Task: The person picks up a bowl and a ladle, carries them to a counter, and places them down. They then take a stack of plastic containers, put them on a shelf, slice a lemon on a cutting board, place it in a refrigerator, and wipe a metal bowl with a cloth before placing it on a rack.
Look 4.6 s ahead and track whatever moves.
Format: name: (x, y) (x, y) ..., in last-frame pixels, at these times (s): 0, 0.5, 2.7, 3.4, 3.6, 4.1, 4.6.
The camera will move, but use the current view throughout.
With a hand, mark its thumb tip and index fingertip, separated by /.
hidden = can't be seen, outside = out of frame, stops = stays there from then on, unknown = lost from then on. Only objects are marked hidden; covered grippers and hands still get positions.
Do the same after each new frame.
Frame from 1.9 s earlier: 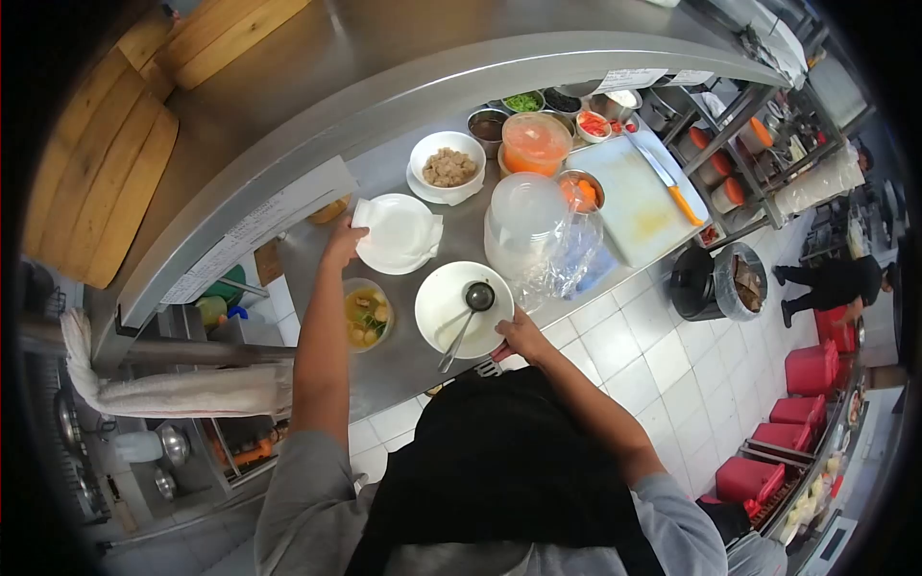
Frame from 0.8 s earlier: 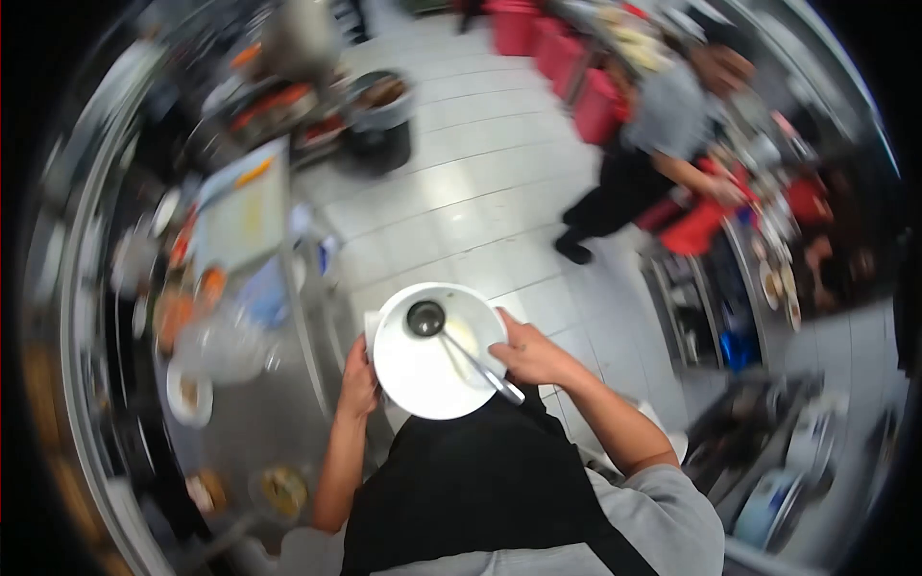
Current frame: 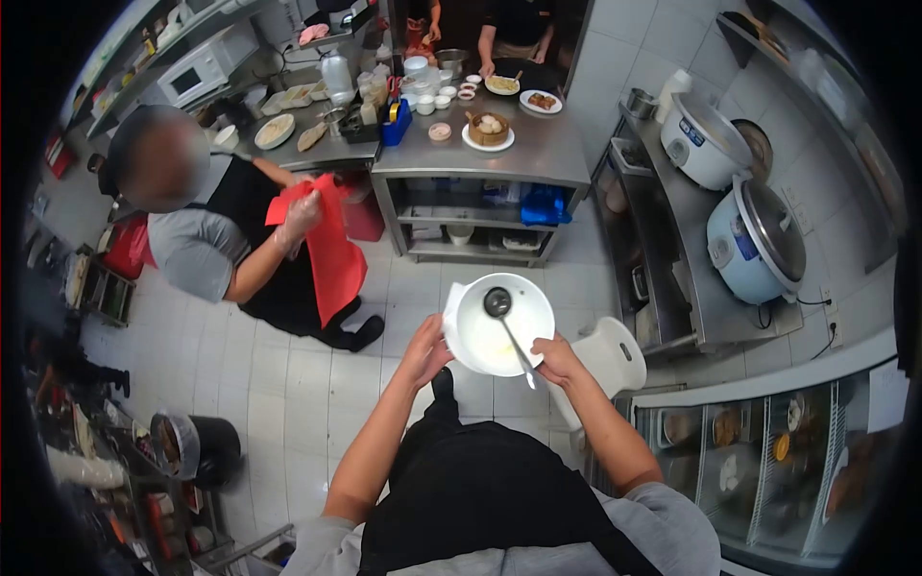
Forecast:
large white bowl: (503, 324) (569, 193) hidden hidden hidden hidden hidden
metal ladle: (509, 331) (569, 204) hidden hidden hidden hidden hidden
white plate with napkin: (452, 320) (532, 192) hidden hidden hidden hidden hidden
left hand: (437, 315)/(453, 312) (481, 218)/(489, 228) outside outside outside outside unknown
right hand: (532, 346)/(522, 319) (575, 215)/(574, 208) (326, 439)/(325, 439) outside outside outside outside

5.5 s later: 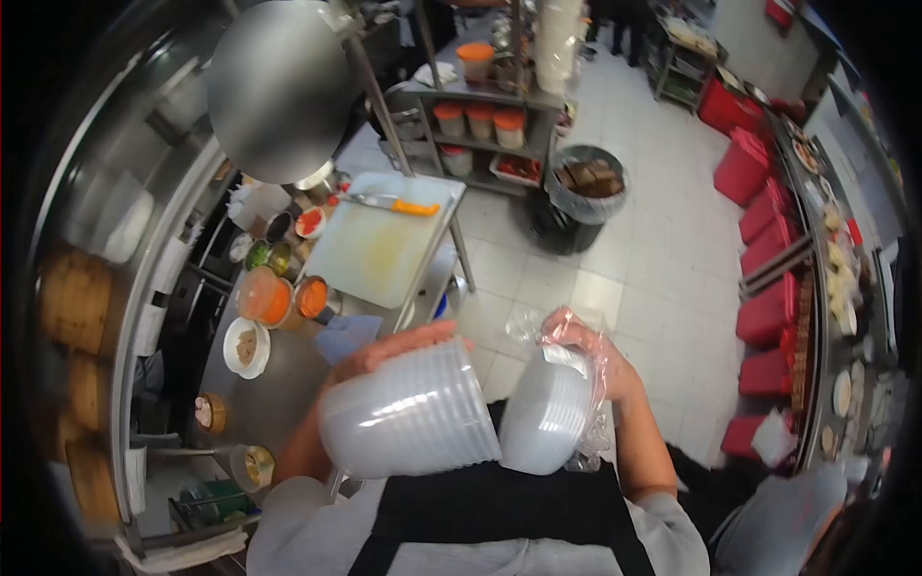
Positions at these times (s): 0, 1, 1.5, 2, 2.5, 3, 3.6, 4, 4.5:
tall stack of clear plastic containers: (409, 412) (284, 49) hidden hidden hidden hidden hidden hidden hidden
short stack of clear plastic containers: (547, 412) (485, 102) hidden (489, 124) (697, 247) (674, 210) (577, 170) (738, 187) hidden
clear plastic wrapper: (576, 367) (555, 89) hidden (564, 113) (719, 273) (691, 246) hidden hidden hidden
left hand: (398, 363)/(457, 338) (326, 189)/(183, 112) unknown
right hand: (569, 404)/(552, 338) (475, 79)/(424, 82) unknown

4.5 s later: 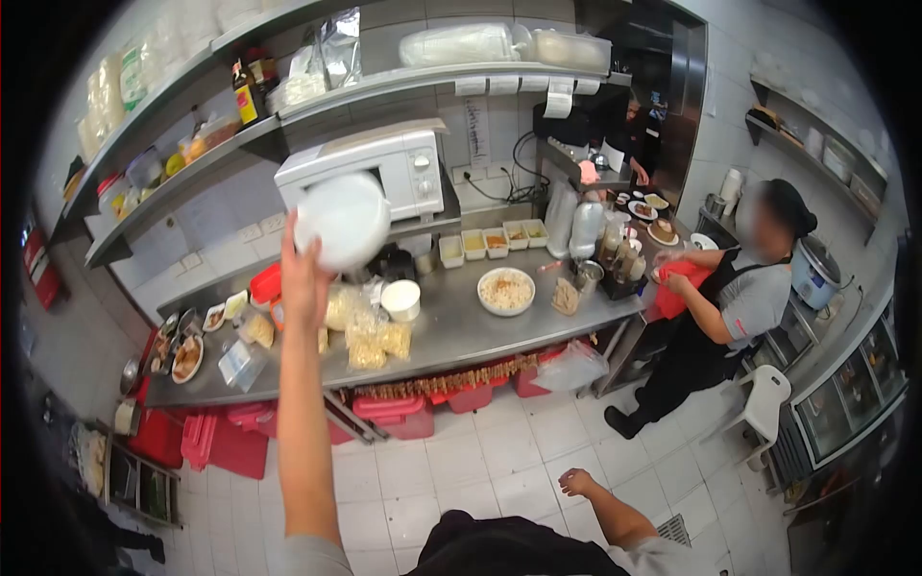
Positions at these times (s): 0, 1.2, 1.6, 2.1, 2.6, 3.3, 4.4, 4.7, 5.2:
left hand: (320, 238)/(299, 210) (393, 102)/(395, 99) (524, 467)/(510, 468) (625, 460)/(613, 457) unknown
right hand: (560, 491)/(558, 486) (551, 543)/(547, 547) (638, 549)/(631, 552) (704, 487)/(701, 489) unknown

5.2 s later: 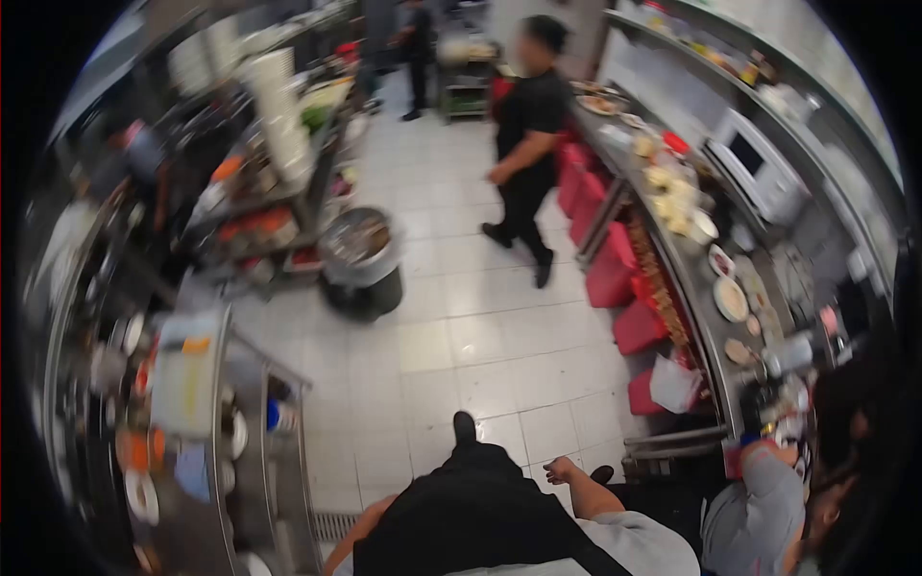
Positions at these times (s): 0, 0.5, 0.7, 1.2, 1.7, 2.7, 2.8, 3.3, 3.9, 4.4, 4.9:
left hand: (406, 497)/(420, 492) (391, 396)/(390, 407) (407, 349)/(402, 359) (468, 270)/(460, 277) (483, 286)/(477, 290) (561, 460)/(558, 458) (565, 470)/(561, 468) (603, 510)/(599, 508) outside outside outside
right hand: (539, 463)/(542, 464) (511, 353)/(514, 354) (494, 324)/(496, 326) (545, 427)/(551, 423) (528, 387)/(525, 397) (599, 555)/(596, 551) (611, 544)/(609, 540) outside outside outside outside

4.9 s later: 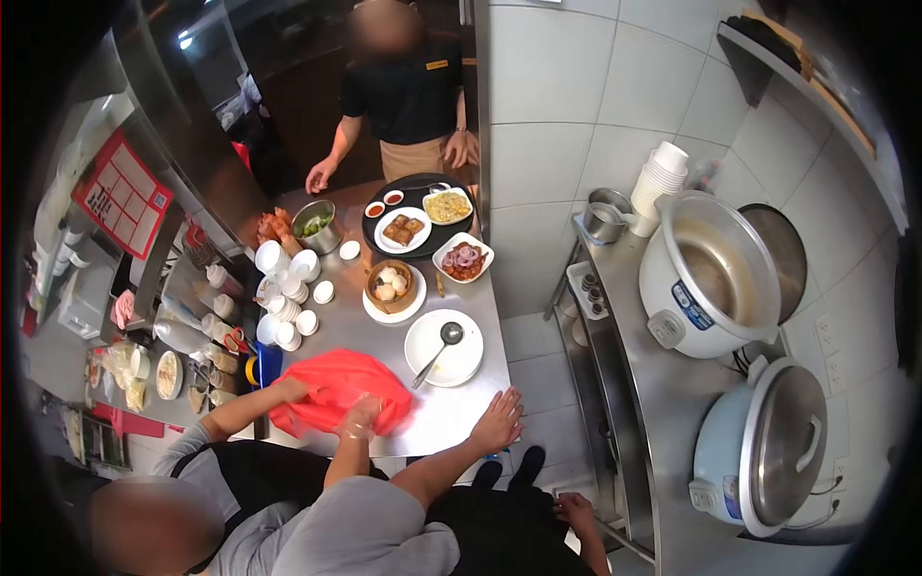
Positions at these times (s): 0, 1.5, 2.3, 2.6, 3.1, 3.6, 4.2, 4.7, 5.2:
left hand: (522, 422)/(520, 404) (498, 410)/(497, 419) (415, 142)/(369, 100) (440, 88)/(411, 22) (473, 96)/(462, 21) (515, 118)/(519, 53) (610, 134)/(586, 103) (654, 154)/(640, 147) (653, 156)/(643, 141)
right hand: (562, 495)/(559, 494) outside outside outside outside stops

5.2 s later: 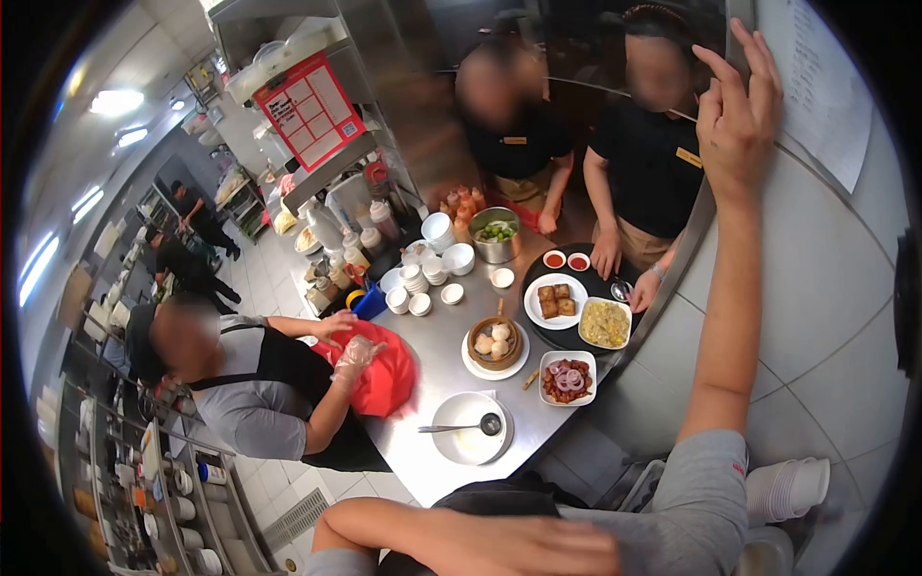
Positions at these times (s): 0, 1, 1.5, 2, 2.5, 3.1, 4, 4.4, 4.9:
left hand: outside outside outside (412, 558)/(412, 559) (358, 573)/(363, 575) outside (300, 554)/(308, 558) (252, 556)/(257, 560) (236, 545)/(238, 548)
right hand: (724, 74)/(696, 39) (723, 77)/(692, 42) (719, 77)/(704, 48) (289, 459)/(277, 400) (372, 545)/(371, 539) (339, 508)/(343, 502) (292, 475)/(297, 470) (241, 479)/(245, 478) (141, 465)/(144, 467)

